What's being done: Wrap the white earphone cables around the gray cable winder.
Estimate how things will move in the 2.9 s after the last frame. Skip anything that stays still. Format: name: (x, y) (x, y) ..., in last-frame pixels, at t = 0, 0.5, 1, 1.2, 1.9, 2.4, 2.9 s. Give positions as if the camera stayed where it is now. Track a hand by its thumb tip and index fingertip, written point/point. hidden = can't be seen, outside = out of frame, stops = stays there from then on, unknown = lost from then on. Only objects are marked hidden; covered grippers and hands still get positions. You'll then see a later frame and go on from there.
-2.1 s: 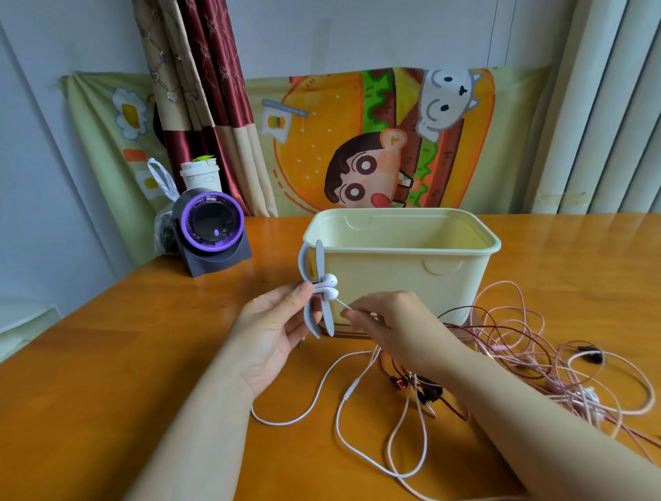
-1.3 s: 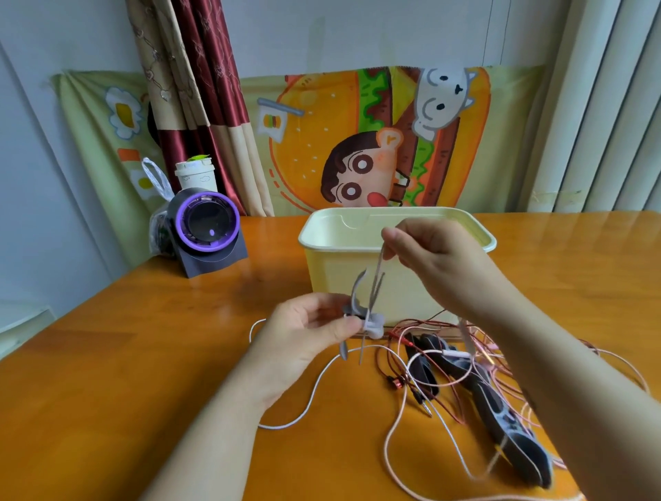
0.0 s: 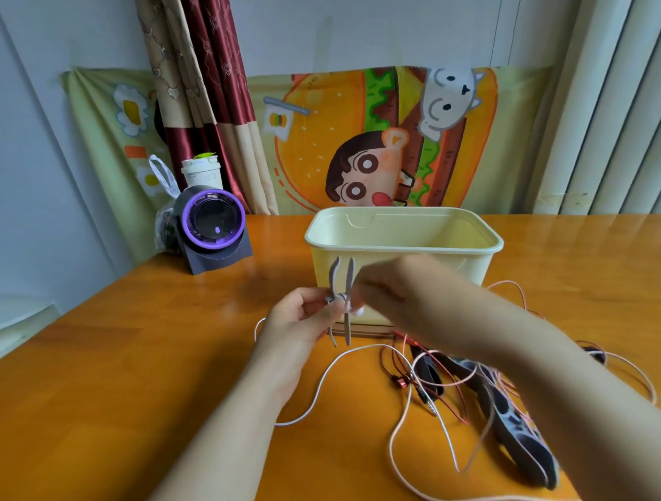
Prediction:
white earphones: (351, 308) (375, 309) (330, 284) (343, 295) (358, 298) (316, 275) (322, 279)
gray cable winder: (341, 301) (330, 293) (318, 285) (335, 292) (319, 284) (307, 278) (313, 282)
right hand: (348, 284)/(350, 308) (359, 276)/(379, 298) (336, 329)/(333, 356) (345, 290)/(355, 324) (340, 278)/(366, 313) (338, 303)/(351, 338) (340, 317)/(341, 353)

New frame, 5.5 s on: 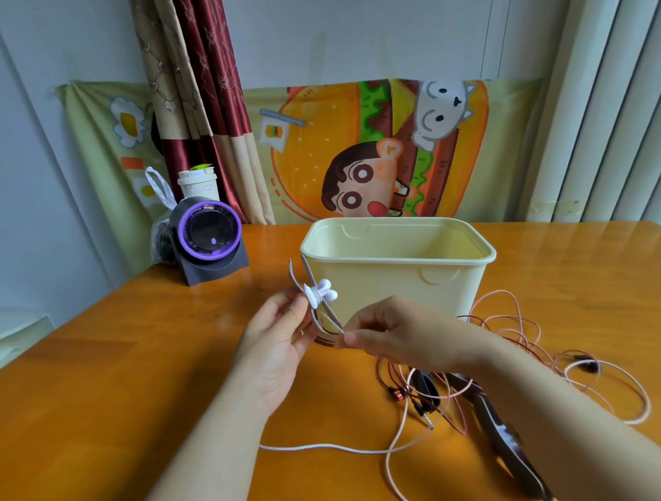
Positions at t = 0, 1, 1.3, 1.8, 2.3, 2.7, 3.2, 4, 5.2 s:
white earphones: (319, 294) (315, 289) (367, 343) (305, 281) (374, 341) (331, 289) (343, 312) (315, 286) (310, 288)
gray cable winder: (312, 296) (306, 291) (358, 338) (299, 288) (365, 336) (327, 293) (338, 313) (309, 291) (306, 293)
left hand: (311, 297)/(322, 283) (306, 294)/(321, 277) (355, 334)/(358, 315) (297, 284)/(318, 268) (359, 337)/(366, 319) (327, 301)/(342, 277) (338, 314)/(341, 296) (303, 289)/(326, 276) (302, 291)/(322, 275)
right hand: (339, 331)/(336, 347) (334, 314)/(337, 342) (373, 252)/(379, 276) (333, 319)/(336, 345) (376, 254)/(378, 285) (342, 305)/(359, 339) (345, 300)/(355, 323) (333, 331)/(336, 351) (339, 320)/(341, 344)

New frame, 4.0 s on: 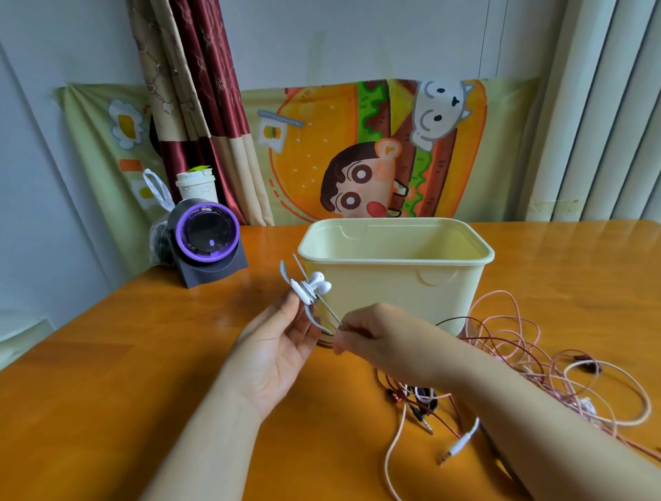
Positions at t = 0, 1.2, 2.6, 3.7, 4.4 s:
white earphones: (312, 288) (307, 289) (309, 292) (314, 282) (331, 301)
gray cable winder: (306, 293) (303, 295) (304, 295) (310, 288) (322, 311)
left hand: (300, 291)/(324, 277) (299, 293)/(319, 276) (301, 295)/(315, 280) (312, 292)/(326, 272) (326, 303)/(326, 287)
right hand: (331, 333)/(334, 353) (336, 322)/(339, 346) (339, 310)/(337, 328) (341, 294)/(357, 331) (338, 313)/(338, 318)

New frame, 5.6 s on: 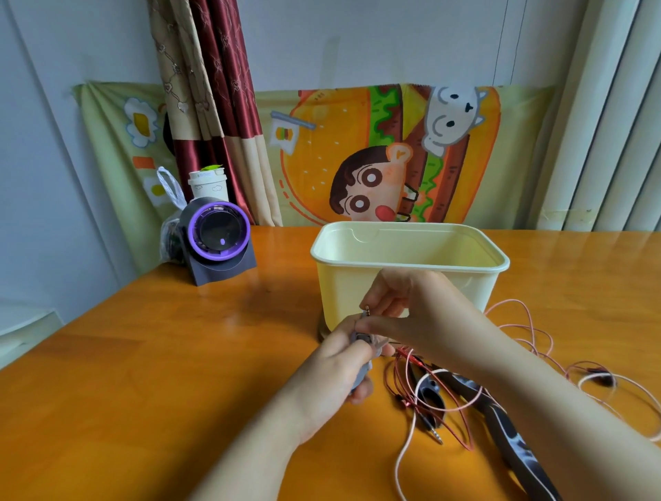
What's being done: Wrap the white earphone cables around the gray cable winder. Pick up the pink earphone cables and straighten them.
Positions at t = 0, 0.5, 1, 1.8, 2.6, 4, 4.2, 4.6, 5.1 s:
white earphones: (367, 333) (383, 359) (382, 350) (411, 222) hidden hidden hidden hidden hidden
gray cable winder: (362, 356) (372, 357) (383, 358) (406, 224) hidden hidden hidden hidden hidden
light pink earphones: (409, 439) (409, 439) (409, 439) (409, 439) outside (430, 356) (423, 403) (438, 413) (507, 427)
right hand: (352, 326)/(360, 314) (355, 344)/(365, 334) (348, 327)/(358, 332) (433, 212)/(433, 211) (608, 460)/(587, 456) (588, 366)/(583, 377) outside/(633, 328) (660, 301)/outside (654, 250)/(590, 300)

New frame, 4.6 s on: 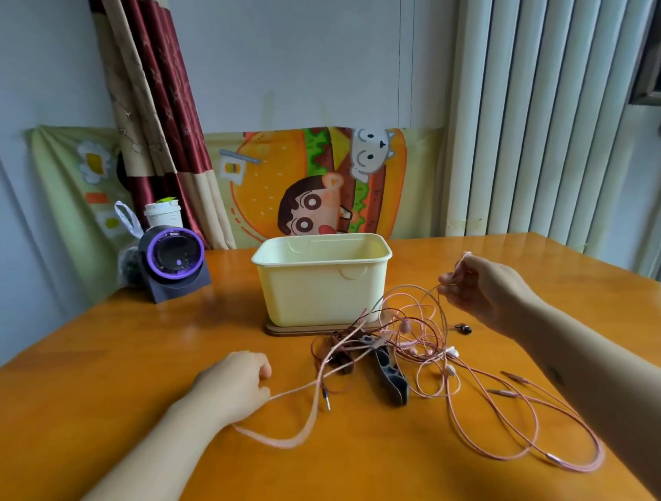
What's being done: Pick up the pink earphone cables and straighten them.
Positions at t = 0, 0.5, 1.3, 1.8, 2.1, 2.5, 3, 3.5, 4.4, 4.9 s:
light pink earphones: (341, 356) (377, 352) (368, 344) (368, 319) (363, 312) (374, 238) (350, 169) (347, 200) (356, 270) (361, 349)
left hand: (273, 378)/(279, 367) (394, 336)/(374, 295) (371, 337)/(381, 333) (365, 313)/(375, 305) (351, 308)/(361, 304) (299, 276)/(311, 264) (308, 181)/(316, 183) (214, 177)/(258, 215) (222, 216)/(246, 262) (306, 202)/(331, 249)
right hand: (459, 265)/(456, 273) (433, 232)/(410, 265) (457, 292)/(442, 288) (396, 337)/(381, 334) (398, 353)/(394, 343) (413, 163)/(403, 191) (392, 153)/(383, 148) (467, 204)/(446, 233) (486, 211)/(458, 243) (437, 145)/(401, 184)

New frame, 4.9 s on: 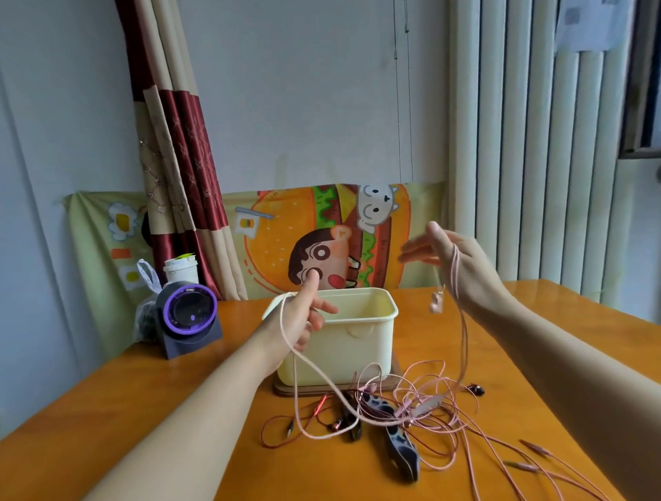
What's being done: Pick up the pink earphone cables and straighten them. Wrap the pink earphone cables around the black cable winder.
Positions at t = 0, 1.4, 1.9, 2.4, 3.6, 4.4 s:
light pink earphones: (367, 418) (308, 333) (301, 392) (201, 467) (242, 479) (253, 471)
black cable winder: (350, 418) (350, 418) (350, 418) (350, 418) (282, 369) (181, 372)
left hand: (313, 269)/(337, 312) (193, 259)/(218, 253) (182, 268)/(194, 252) (139, 292)/(167, 291) (210, 413)/(229, 383) (179, 370)/(189, 353)
right hand: (430, 221)/(400, 253) (400, 290)/(402, 315) (373, 250)/(368, 286) (243, 338)/(250, 356) (290, 347)/(294, 341) (244, 438)/(259, 422)

